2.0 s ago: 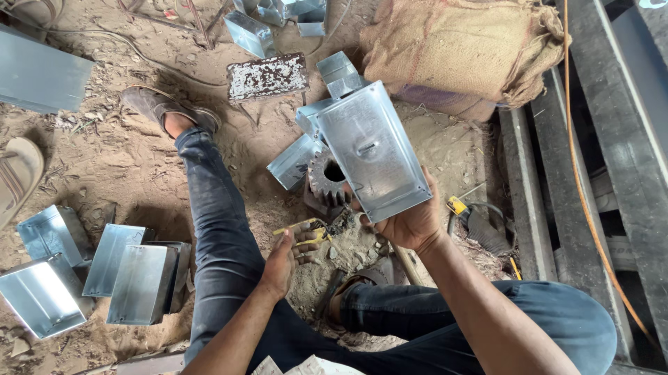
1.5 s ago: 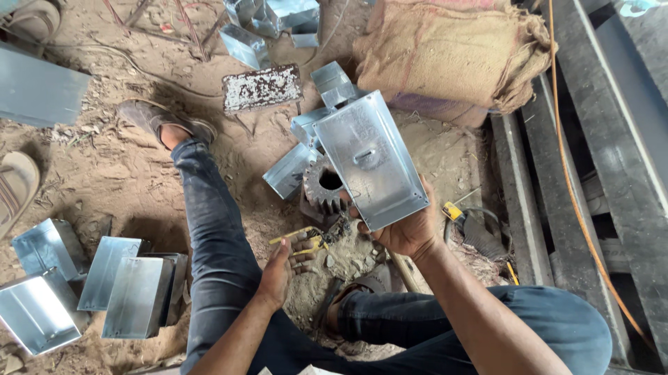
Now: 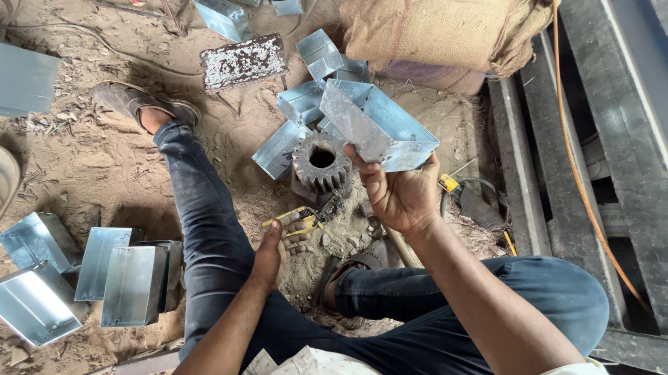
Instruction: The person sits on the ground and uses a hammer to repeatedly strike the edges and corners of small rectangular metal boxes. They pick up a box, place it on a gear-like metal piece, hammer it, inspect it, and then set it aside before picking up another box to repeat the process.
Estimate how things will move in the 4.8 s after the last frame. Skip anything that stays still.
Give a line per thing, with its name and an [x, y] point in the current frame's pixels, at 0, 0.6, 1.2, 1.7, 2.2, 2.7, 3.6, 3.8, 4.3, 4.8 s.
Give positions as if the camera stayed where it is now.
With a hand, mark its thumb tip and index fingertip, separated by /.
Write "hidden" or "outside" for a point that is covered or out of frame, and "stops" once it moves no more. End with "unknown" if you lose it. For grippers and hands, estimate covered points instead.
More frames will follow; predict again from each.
galvanized metal box with slot: [378, 127] [382, 111] [381, 110] [356, 142] [338, 163] stops
right hand: [426, 140]/[359, 139] [431, 131]/[372, 125] [430, 130]/[369, 123] [381, 152]/[348, 162] [347, 210]/[369, 147] [346, 213]/[371, 153] stops

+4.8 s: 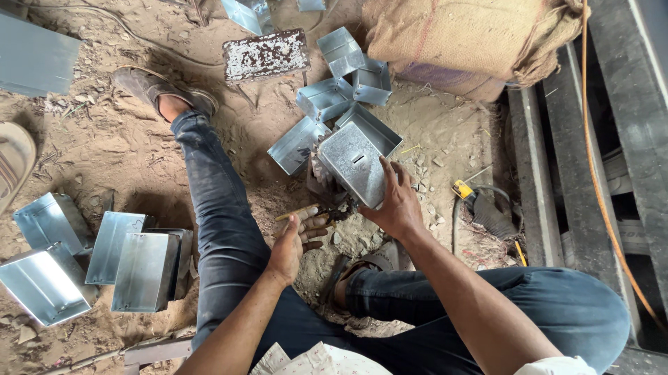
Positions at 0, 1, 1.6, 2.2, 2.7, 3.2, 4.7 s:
galvanized metal box with slot: [355, 164] [358, 166] [364, 153] [386, 134] [360, 151] [362, 182] [388, 172]
left hand: [291, 214]/[316, 211] [292, 216]/[317, 212] [300, 220]/[322, 215] [336, 180]/[340, 141] [333, 179]/[335, 152] [354, 212]/[339, 179] [379, 244]/[337, 169]
right hand: [360, 215]/[387, 156] [364, 215]/[391, 157] [408, 170]/[390, 168] [442, 156]/[370, 159] [443, 155]/[383, 152] [409, 189]/[389, 160] [402, 189]/[394, 171]

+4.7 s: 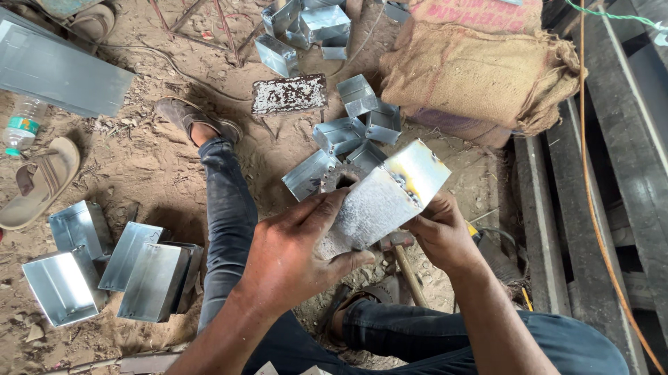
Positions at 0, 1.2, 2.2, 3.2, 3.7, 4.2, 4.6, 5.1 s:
galvanized metal box with slot: [384, 198] [401, 205] [381, 188] [380, 189] [340, 209] [338, 207] [349, 214] [350, 219]
left hand: [370, 260]/[337, 190] [355, 255]/[341, 186] [345, 242]/[320, 179] [356, 255]/[329, 181] [314, 241]/[319, 206] [315, 237]/[323, 216] [322, 231]/[332, 215] [324, 231]/[334, 214]
right hand: [399, 215]/[392, 199] [416, 210]/[416, 201] [404, 213]/[404, 197] [398, 212]/[396, 193] [393, 253]/[398, 208] [387, 257]/[395, 210] [363, 258]/[371, 210] [355, 266]/[363, 217]

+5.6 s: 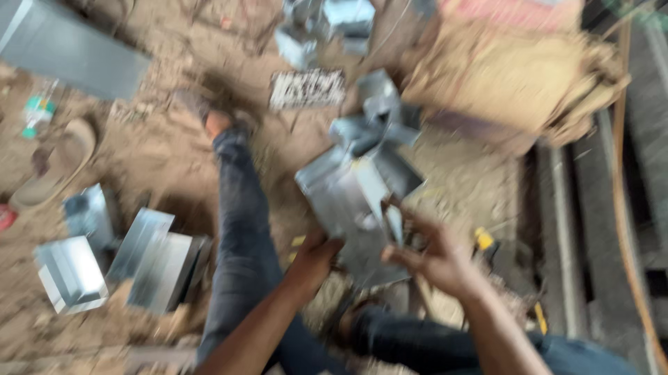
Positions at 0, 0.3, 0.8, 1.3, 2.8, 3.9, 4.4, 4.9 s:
galvanized metal box with slot: [357, 222] [356, 236] [388, 144] outside outside hidden hidden hidden
galvanized metal box: [164, 272] [164, 272] [164, 272] hidden [162, 286] [326, 213] [386, 185] [376, 181]
hammer with wooden handle: [452, 279] [452, 279] [452, 279] [452, 279] [452, 279] [452, 279] [452, 279] [468, 263]
left hand: [339, 240]/[346, 232] [331, 238]/[339, 243] [318, 206]/[333, 208] [318, 212]/[330, 214] [195, 292]/[185, 283] [292, 188]/[292, 193] [394, 159]/[377, 168] [396, 161]/[376, 172]
right hand: [382, 252]/[392, 203] [391, 253]/[388, 232] [409, 106]/[399, 124] [343, 80]/[330, 111] [382, 229]/[363, 199] [440, 214]/[415, 184] [457, 254]/[465, 256] [428, 280]/[438, 272]

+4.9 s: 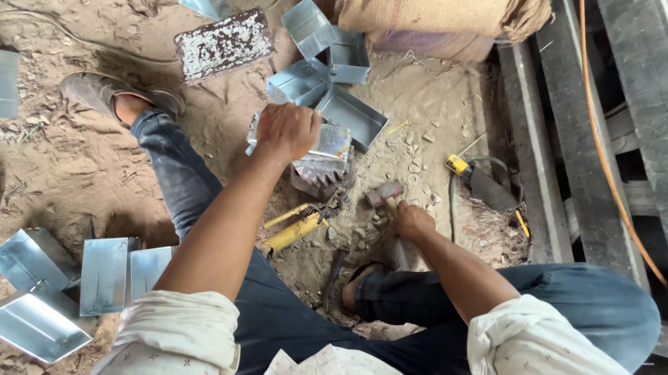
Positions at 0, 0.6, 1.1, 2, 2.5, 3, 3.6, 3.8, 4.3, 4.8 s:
galvanized metal box: [300, 144] [297, 151] [294, 151] [294, 152] [295, 152] [290, 147] stops
hammer with wooden handle: [395, 211] [416, 150] [385, 160] [380, 152] [377, 165] [371, 173] [383, 180] [377, 184] stops
left hand: [318, 115]/[304, 132] [311, 117]/[302, 133] [310, 119]/[302, 139] [312, 119]/[302, 136] [311, 122]/[301, 138] stops
right hand: [394, 223]/[402, 212] [407, 142]/[408, 164] [378, 151]/[385, 182] [369, 141]/[372, 169] [365, 147]/[369, 174] [363, 168]/[368, 193] [370, 178]/[383, 199] [363, 180]/[378, 199] [358, 183]/[377, 197] [362, 186]/[381, 198]

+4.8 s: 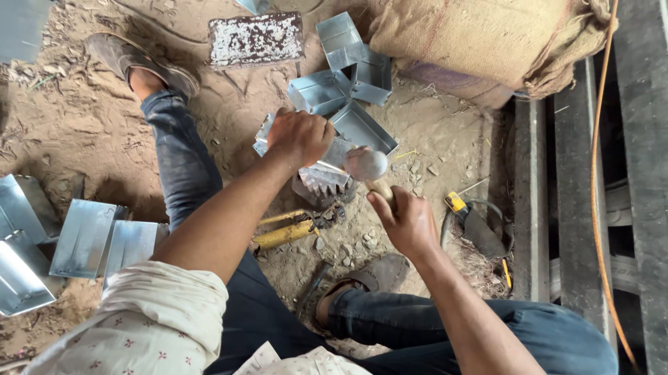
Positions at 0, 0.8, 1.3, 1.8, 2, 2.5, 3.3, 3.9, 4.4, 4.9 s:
galvanized metal box: [304, 147] [307, 150] [311, 153] [324, 156] [326, 158] [319, 141] [301, 151] stops
hammer with wooden handle: [384, 196] [387, 181] [414, 178] [430, 171] [436, 166] [447, 166] [385, 198] [396, 193] [395, 189] [388, 181]
left hand: [328, 121]/[315, 138] [333, 127]/[319, 140] [318, 182]/[329, 153] [333, 189]/[334, 171] [341, 154]/[349, 115] [321, 126]/[345, 112] [313, 167]/[324, 132] [313, 161]/[326, 135] [311, 163]/[324, 137] [311, 169]/[322, 136]
right hand: [370, 195]/[386, 211] [373, 178]/[383, 194] [404, 162]/[400, 189] [407, 166]/[413, 181] [411, 168]/[417, 172] [420, 173]/[426, 177] [379, 179]/[376, 205] [381, 181]/[383, 203] [379, 177]/[381, 201] [373, 164]/[375, 192]

